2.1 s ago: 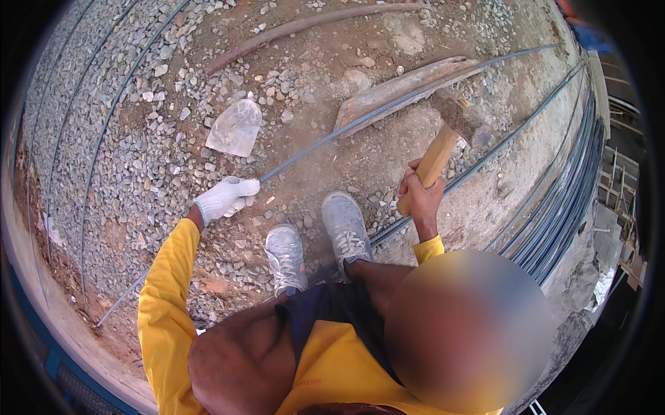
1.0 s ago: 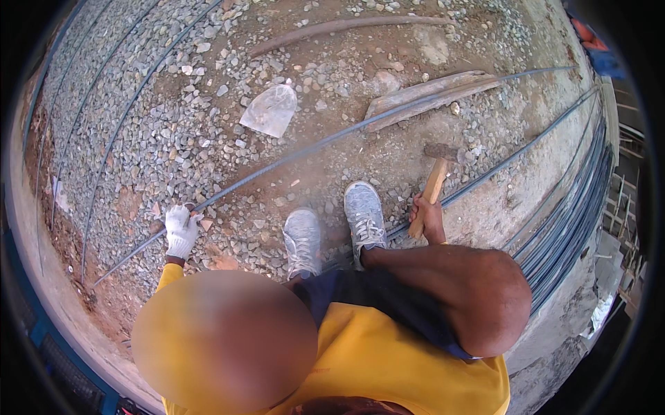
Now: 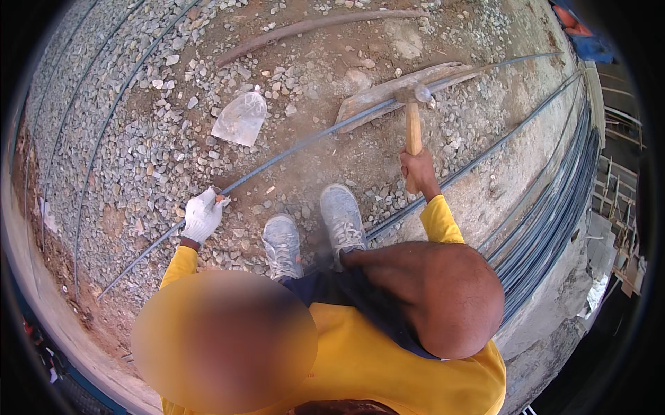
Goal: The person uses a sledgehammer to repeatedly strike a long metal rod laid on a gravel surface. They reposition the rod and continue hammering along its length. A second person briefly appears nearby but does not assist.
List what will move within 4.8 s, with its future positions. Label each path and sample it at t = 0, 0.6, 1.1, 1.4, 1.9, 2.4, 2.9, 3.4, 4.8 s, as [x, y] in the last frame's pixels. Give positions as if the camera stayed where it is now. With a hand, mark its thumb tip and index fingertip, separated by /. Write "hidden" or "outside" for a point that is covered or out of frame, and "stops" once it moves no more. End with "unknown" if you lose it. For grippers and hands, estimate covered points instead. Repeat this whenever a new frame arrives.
sledgehammer with wooden handle: [414, 124] [385, 153] [464, 115] [493, 130] [458, 188] [475, 232] [475, 232] [475, 232] [418, 173]
long straight metal rod: [298, 146] [299, 147] [311, 143] [314, 140] [319, 143] [342, 161] [321, 188] [281, 40] [184, 54]
left hand: [220, 200]/[216, 200] [229, 198]/[218, 201] [228, 198]/[218, 205] [225, 198]/[215, 207] [225, 206]/[220, 220] [213, 252]/[207, 256] [202, 278]/[194, 279] [124, 213]/[123, 217] [107, 243]/[88, 223]
right hand: [408, 142]/[410, 140] [372, 182]/[374, 179] [422, 141]/[423, 143] [414, 146]/[414, 149] [400, 197]/[402, 187] [455, 100]/[441, 97] [432, 101]/[439, 95] outside [398, 187]/[422, 172]

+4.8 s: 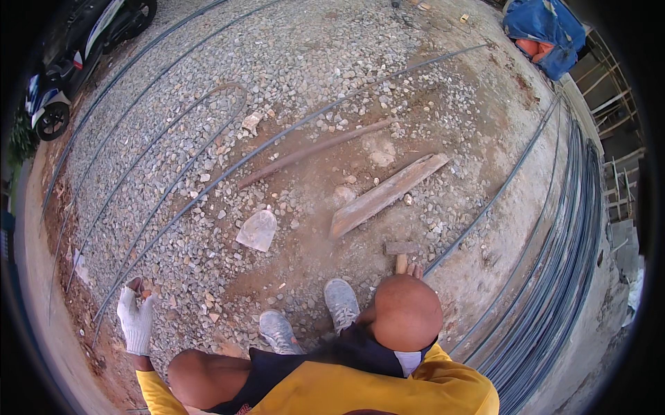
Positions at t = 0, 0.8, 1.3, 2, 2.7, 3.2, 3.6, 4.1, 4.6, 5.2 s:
sledgehammer with wooden handle: [401, 261] [398, 265] [400, 265] [464, 286] [451, 281] stops
U-shaped bent metal rod: [171, 189] [171, 189] [171, 189] [171, 189] [160, 198] [155, 209] [217, 239] [290, 284] [297, 279] [294, 288]
left hand: [150, 298]/[137, 280] [274, 291]/[259, 273] [274, 293]/[257, 278] [274, 297]/[267, 276] [183, 192]/[171, 191] [176, 191]/[166, 203] [220, 260]/[199, 265] [274, 301]/[265, 297] [167, 229]/[182, 228] [160, 244]/[165, 256]
right hand: [394, 278]/[413, 261] [387, 291]/[405, 273] [390, 286]/[406, 271] [454, 291]/[478, 282] [403, 280]/[427, 239] [408, 279]/[431, 219] [430, 331]/[449, 284] [395, 255]/[399, 251] [377, 240]/[378, 241] [386, 253]/[404, 239]

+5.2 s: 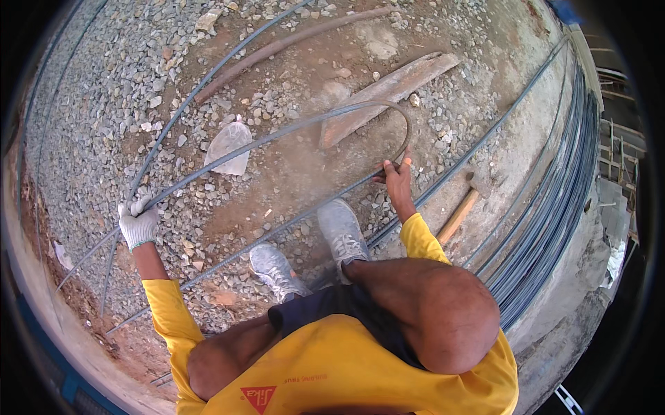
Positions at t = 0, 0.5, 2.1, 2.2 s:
U-shaped bent metal rod: [286, 224] [279, 231] [254, 235] [255, 233]
left hand: [121, 201]/[128, 213] [112, 250]/[126, 264] [167, 341]/[191, 347] [166, 342]/[190, 348]
right hand: [388, 162]/[409, 146] [383, 157]/[388, 154] [386, 143]/[387, 151] [385, 143]/[387, 151]

